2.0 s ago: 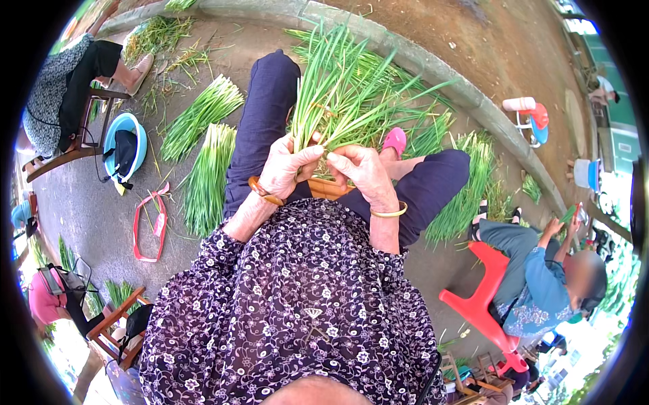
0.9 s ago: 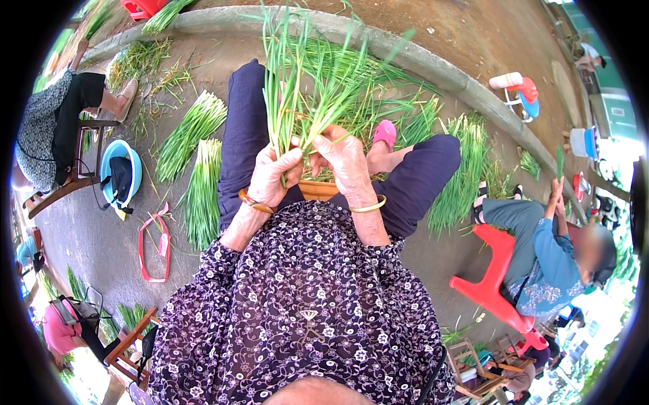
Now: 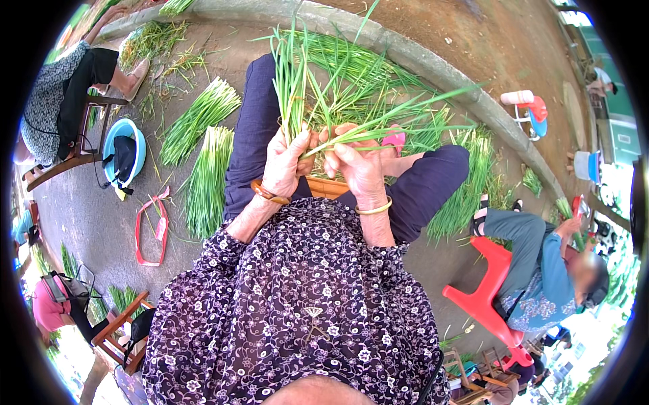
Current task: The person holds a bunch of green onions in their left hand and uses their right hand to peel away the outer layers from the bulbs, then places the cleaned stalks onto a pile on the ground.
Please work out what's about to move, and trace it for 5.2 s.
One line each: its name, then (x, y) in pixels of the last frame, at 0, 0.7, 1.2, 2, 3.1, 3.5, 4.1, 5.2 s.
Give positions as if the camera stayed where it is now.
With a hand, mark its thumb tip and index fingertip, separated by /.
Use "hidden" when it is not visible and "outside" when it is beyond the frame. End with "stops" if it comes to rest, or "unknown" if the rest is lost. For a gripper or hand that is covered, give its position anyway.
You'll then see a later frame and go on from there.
bunch of green onions: (293, 101) (254, 93) (280, 83) (298, 95) (307, 102) (321, 111) (319, 106) (305, 107)
left hand: (304, 131)/(309, 132) (264, 117)/(269, 114) (291, 101)/(299, 92) (318, 127)/(314, 119) (310, 132)/(320, 125) (326, 154)/(323, 150) (320, 159)/(314, 147) (315, 149)/(310, 140)
right hand: (339, 145)/(336, 129) (525, 200)/(523, 195) (346, 164)/(332, 162) (347, 136)/(336, 144) (362, 135)/(359, 144) (338, 146)/(336, 149) (330, 146)/(326, 146) (346, 143)/(339, 141)

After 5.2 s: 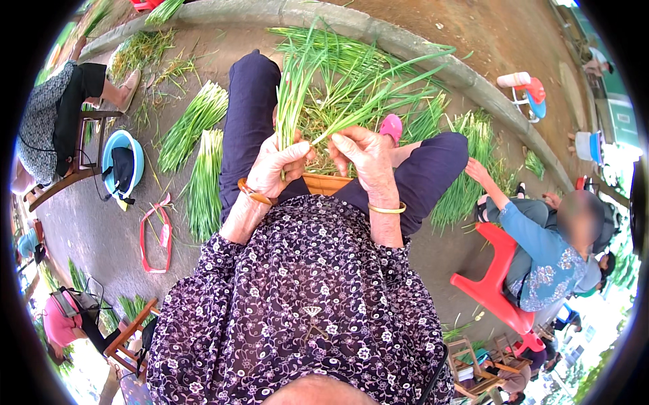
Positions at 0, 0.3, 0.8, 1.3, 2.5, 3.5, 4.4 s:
bunch of green onions: (291, 103) (289, 105) (287, 105) (279, 98) (262, 85) (299, 95) (299, 100)
bunch of peeled green onions: hidden hidden hidden hidden hidden (376, 102) (392, 104)
left hand: (305, 145)/(299, 137) (304, 146)/(297, 140) (308, 149)/(298, 137) (302, 141)/(294, 136) (276, 129)/(275, 122) (303, 134)/(310, 134) (308, 137)/(312, 132)
right hand: (336, 137)/(329, 136) (354, 142)/(352, 130) (338, 146)/(335, 140) (328, 136)/(333, 130) (322, 123)/(310, 115) (340, 119)/(331, 118) (353, 115)/(350, 115)

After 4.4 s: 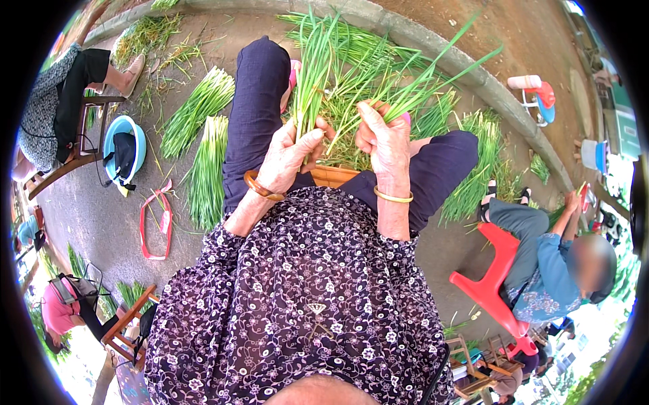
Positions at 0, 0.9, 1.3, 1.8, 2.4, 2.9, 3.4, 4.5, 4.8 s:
bunch of green onions: (310, 89) (300, 90) (310, 99) (305, 95) (312, 101) (314, 103) (307, 102) (291, 88) (293, 88)
bunch of peeled green onions: (408, 99) (404, 101) (379, 104) (379, 102) (381, 102) (384, 98) (379, 99) (378, 106) (373, 108)
left hand: (318, 128)/(323, 123) (317, 133)/(317, 123) (321, 138)/(324, 131) (319, 132)/(323, 130) (325, 139)/(328, 135) (329, 144)/(330, 139) (321, 135)/(323, 132) (310, 128)/(309, 122) (311, 130)/(312, 124)
right hand: (366, 108)/(363, 108) (361, 115)/(355, 111) (334, 128)/(330, 125) (337, 129)/(333, 129) (353, 116)/(340, 123) (346, 129)/(342, 128) (342, 130)/(339, 131) (366, 119)/(347, 118) (357, 119)/(334, 115)

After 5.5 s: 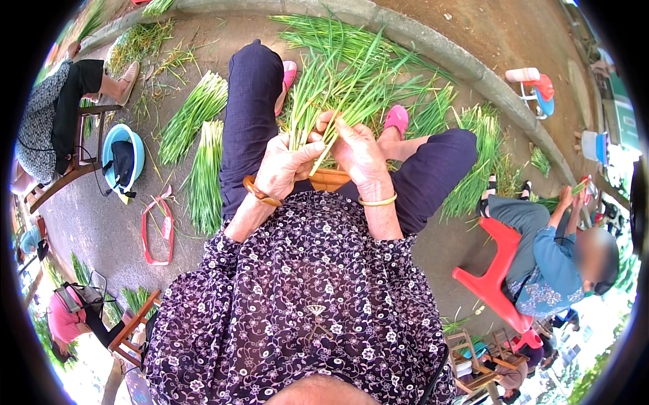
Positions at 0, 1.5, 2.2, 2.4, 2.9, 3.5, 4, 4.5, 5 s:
bunch of green onions: (304, 109) (309, 110) (309, 109) (296, 105) (192, 61) (310, 92) (310, 93) (301, 89) (265, 78)
bunch of peeled green onions: (363, 103) (358, 105) (355, 103) (367, 103) (422, 113) (402, 105) (386, 100) (377, 102) (432, 114)
left hand: (321, 145)/(320, 141) (324, 144)/(327, 137) (323, 144)/(324, 135) (306, 128)/(311, 127) (197, 80)/(213, 75) (332, 130)/(333, 125) (335, 135)/(333, 129) (321, 120)/(323, 122) (282, 96)/(292, 98)
right hand: (343, 119)/(327, 117) (331, 130)/(331, 133) (331, 132)/(334, 136) (346, 130)/(349, 132) (410, 122)/(409, 119) (372, 120)/(372, 118) (355, 118)/(354, 118) (343, 130)/(340, 130) (400, 136)/(395, 130)

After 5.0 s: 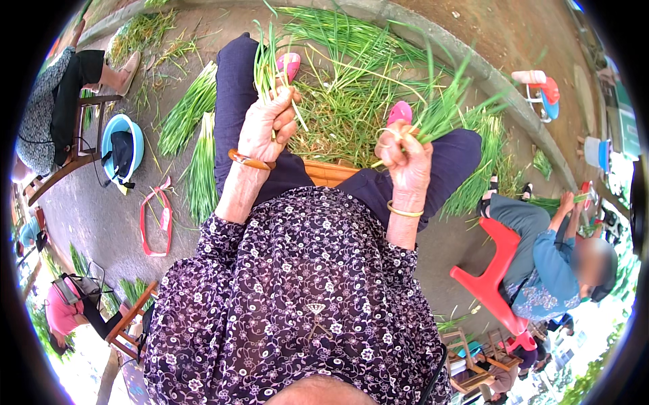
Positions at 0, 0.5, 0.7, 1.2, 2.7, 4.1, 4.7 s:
bunch of green onions: (267, 71) (285, 72) (292, 76) (299, 80) (328, 102) (315, 95) (321, 96)
bunch of peeled green onions: (438, 113) (412, 105) (401, 102) (388, 106) (413, 102) (392, 97) (432, 108)
left hand: (284, 89)/(294, 91) (302, 106)/(309, 102) (310, 113)/(314, 108) (317, 116)/(319, 113) (341, 143)/(339, 141) (333, 135)/(336, 130) (331, 131)/(340, 134)
right hand: (405, 134)/(399, 127) (387, 120)/(374, 121) (384, 118)/(366, 122) (388, 119)/(356, 110) (380, 110)/(377, 113) (379, 105)/(358, 100) (402, 113)/(385, 112)

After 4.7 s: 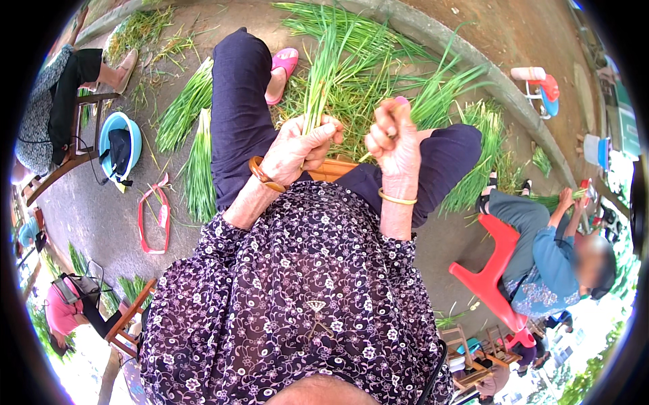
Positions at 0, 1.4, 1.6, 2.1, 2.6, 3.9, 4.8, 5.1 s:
bunch of green onions: (318, 89) (236, 58) (225, 50) (324, 91) (312, 85) (290, 75) (314, 86) (292, 78)
bunch of peeled green onions: (431, 101) (430, 104) (439, 105) (419, 98) (429, 101) (422, 101) (394, 87) (412, 92)
left hand: (329, 125)/(338, 127) (249, 68)/(269, 69) (248, 60)/(268, 64) (343, 126)/(348, 120) (340, 126)/(341, 117) (314, 109)/(321, 108) (330, 119)/(338, 121) (315, 106)/(322, 114)
right hand: (401, 107)/(384, 105) (392, 111)/(393, 115) (406, 110)/(406, 114) (376, 108)/(377, 120) (385, 106)/(380, 107) (391, 106)/(388, 106) (365, 98)/(356, 101) (379, 98)/(376, 103)

